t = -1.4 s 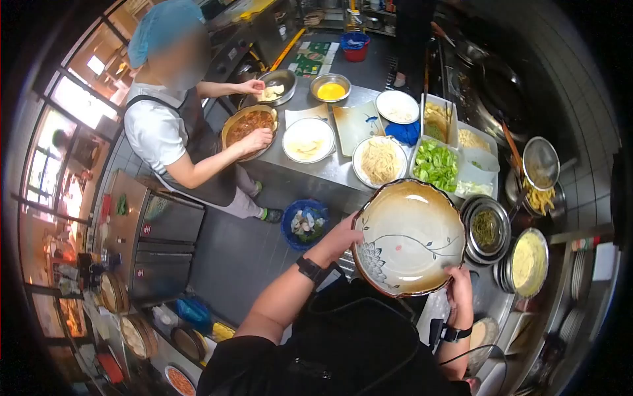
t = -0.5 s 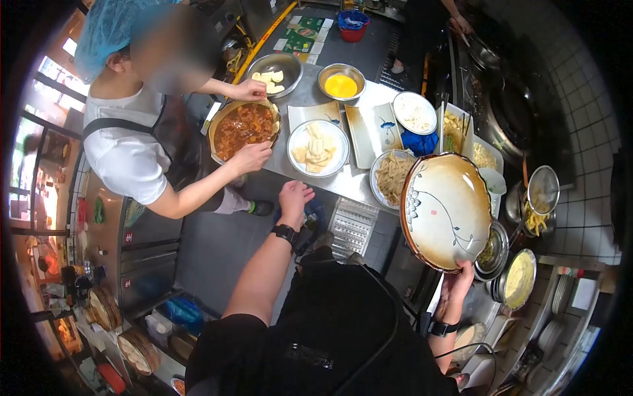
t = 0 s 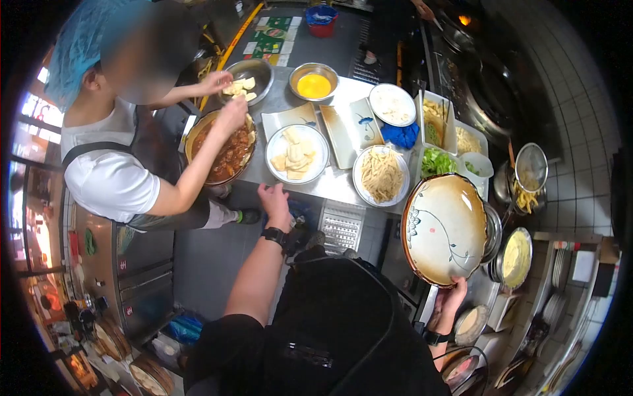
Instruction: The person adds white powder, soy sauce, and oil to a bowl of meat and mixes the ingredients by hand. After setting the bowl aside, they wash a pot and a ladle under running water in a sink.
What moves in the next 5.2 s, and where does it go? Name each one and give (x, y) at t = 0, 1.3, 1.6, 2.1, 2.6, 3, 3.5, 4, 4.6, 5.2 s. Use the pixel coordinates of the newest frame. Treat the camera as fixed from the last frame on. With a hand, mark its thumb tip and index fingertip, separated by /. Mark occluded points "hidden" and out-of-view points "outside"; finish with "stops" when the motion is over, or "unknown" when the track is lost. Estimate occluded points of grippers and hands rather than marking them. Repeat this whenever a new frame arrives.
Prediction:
large ceramic dish with floral pattern and brown rim: (445, 230) (454, 239) (442, 227) (435, 231) (436, 232) (437, 233) (395, 186) (315, 92) (303, 89) (234, 81)
left hand: (280, 185)/(266, 183) (261, 208)/(272, 211) (280, 193)/(278, 188) (288, 188)/(287, 185) (292, 184)/(296, 181) (289, 190)/(291, 187) (357, 206)/(356, 186) (295, 114)/(294, 100) (283, 112)/(282, 102) (231, 99)/(228, 98)
right hand: (456, 278)/(455, 267) (463, 284)/(461, 280) (457, 274)/(456, 266) (449, 277)/(448, 268) (450, 279)/(450, 272) (451, 279)/(451, 271) (430, 231)/(429, 214) (411, 231)/(412, 220) (404, 307)/(400, 308) (420, 314)/(409, 319)

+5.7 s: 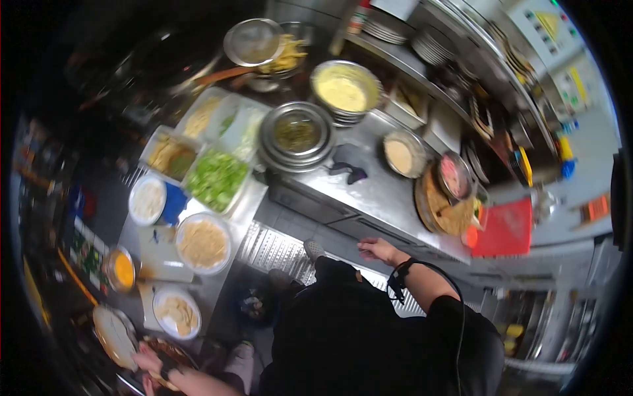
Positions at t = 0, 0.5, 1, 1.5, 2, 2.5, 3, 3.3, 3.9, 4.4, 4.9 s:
steel bowl of raw meat strips: (454, 176) (454, 176) (455, 177) (453, 177) (422, 183) (418, 219) (400, 324) (383, 375) outside outside outside
left hand: (129, 349)/(134, 347) (336, 238)/(330, 228) (448, 182)/(441, 179) (444, 184)/(440, 177) (409, 197)/(405, 190) (417, 248)/(407, 239) (415, 333)/(402, 335) (404, 374)/(393, 379) outside outside outside
right hand: (360, 244)/(359, 243) (430, 241)/(426, 244) (474, 246)/(471, 249) (474, 248)/(471, 251) (477, 239)/(476, 243) (459, 206)/(457, 199) (432, 251)/(426, 244) (404, 296)/(395, 290) (337, 369)/(330, 363) (226, 380)/(227, 378) (198, 370)/(200, 366)

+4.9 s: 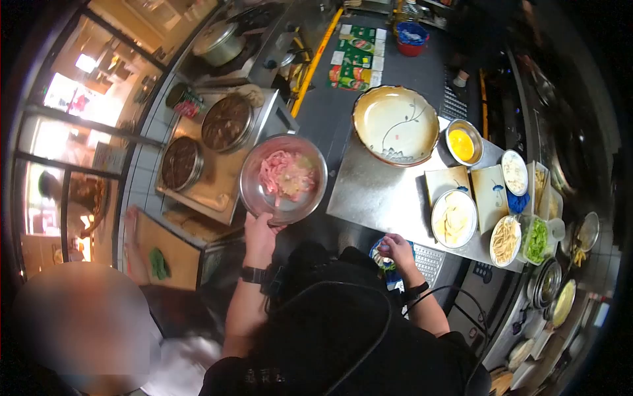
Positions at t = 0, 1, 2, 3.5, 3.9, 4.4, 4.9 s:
large ceramic dish with floral pattern and brown rim: (396, 125) (402, 145) (391, 196) hidden hidden hidden hidden
steel bowl of raw meat strips: (283, 179) (309, 65) (372, 49) outside outside outside outside
left hand: (270, 214)/(265, 201) (282, 71)/(286, 66) (348, 46)/(352, 45) outside outside outside outside
right hand: (386, 237)/(385, 237) (398, 196)/(403, 193) (369, 238)/(362, 235) (449, 22)/(454, 18) (425, 2)/(429, 1) outside/(449, 0) outside

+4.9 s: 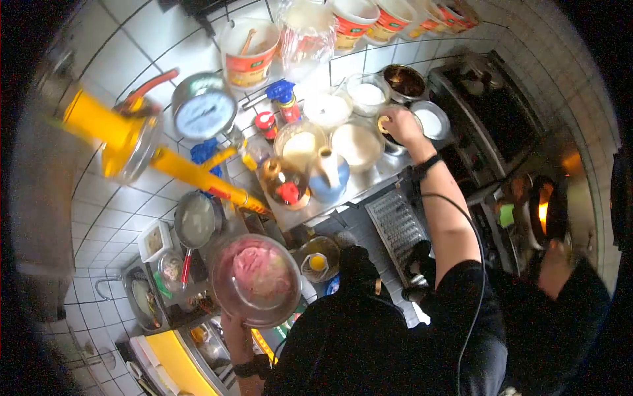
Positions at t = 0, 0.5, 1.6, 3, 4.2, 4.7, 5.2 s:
steel bowl of raw meat strips: (255, 279) (254, 270) (266, 268) (260, 255) (251, 265) stops
left hand: (241, 314)/(232, 298) (254, 301)/(241, 293) (257, 303)/(251, 291) (257, 293)/(247, 282) (254, 301)/(244, 290) (257, 306)/(243, 296) (254, 298)/(244, 290)
right hand: (384, 125)/(382, 116) (362, 108)/(362, 102) (262, 248)/(255, 249) (336, 99)/(337, 100) (335, 112)/(332, 108) (323, 122)/(322, 114) (332, 115)/(332, 112)

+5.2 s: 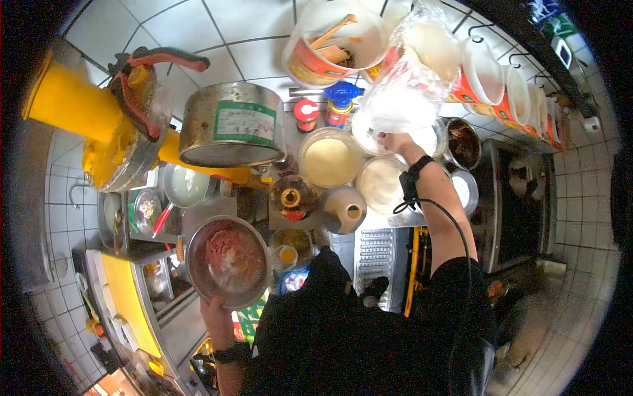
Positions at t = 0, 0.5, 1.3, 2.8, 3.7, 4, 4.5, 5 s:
steel bowl of raw meat strips: (228, 261) (230, 262) (236, 268) (247, 329) (267, 331) (270, 322) (264, 295) (256, 290)
soy sauce bottle with red and yellow label: hidden hidden hidden hidden (363, 217) (360, 247) (323, 310) (302, 324)
left hand: (222, 295)/(215, 281) (223, 299)/(211, 280) (229, 302)/(218, 287) (229, 343)/(227, 330) (258, 350)/(255, 340) (257, 339)/(253, 330) (251, 313)/(247, 301) (241, 307)/(239, 295)
right hand: (378, 142)/(380, 138) (378, 133)/(381, 128) (335, 172)/(335, 166) (250, 349)/(240, 341) (374, 208)/(374, 204) (368, 232)/(369, 234) (319, 307)/(330, 308) (286, 322)/(302, 324)

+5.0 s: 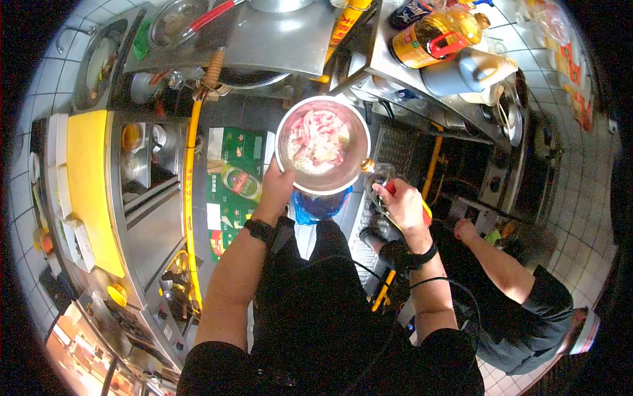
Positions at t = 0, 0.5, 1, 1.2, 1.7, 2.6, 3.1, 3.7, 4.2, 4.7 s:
steel bowl of raw meat strips: (322, 145) (321, 142) (321, 143) (320, 144) (320, 145) (322, 144) (319, 173) (331, 197) (250, 204) (78, 185)
soy sauce bottle with red and yellow label: (399, 192) (398, 193) (402, 193) (401, 194) (403, 193) (408, 184) (433, 144) (438, 116) (432, 110) (432, 110)
left hand: (291, 169)/(288, 152) (289, 168)/(286, 148) (291, 167)/(287, 148) (291, 168)/(286, 149) (291, 168)/(285, 151) (295, 171)/(291, 155) (303, 192)/(292, 181) (320, 225)/(310, 205) (250, 249)/(235, 232) (90, 208)/(85, 202)
right hand: (375, 188)/(393, 195) (372, 186)/(391, 193) (374, 185)/(392, 192) (373, 185)/(391, 192) (372, 187)/(391, 191) (380, 185)/(397, 187) (440, 134)/(431, 144) (445, 115)/(444, 114) (419, 165)/(419, 167) (336, 200)/(340, 203)

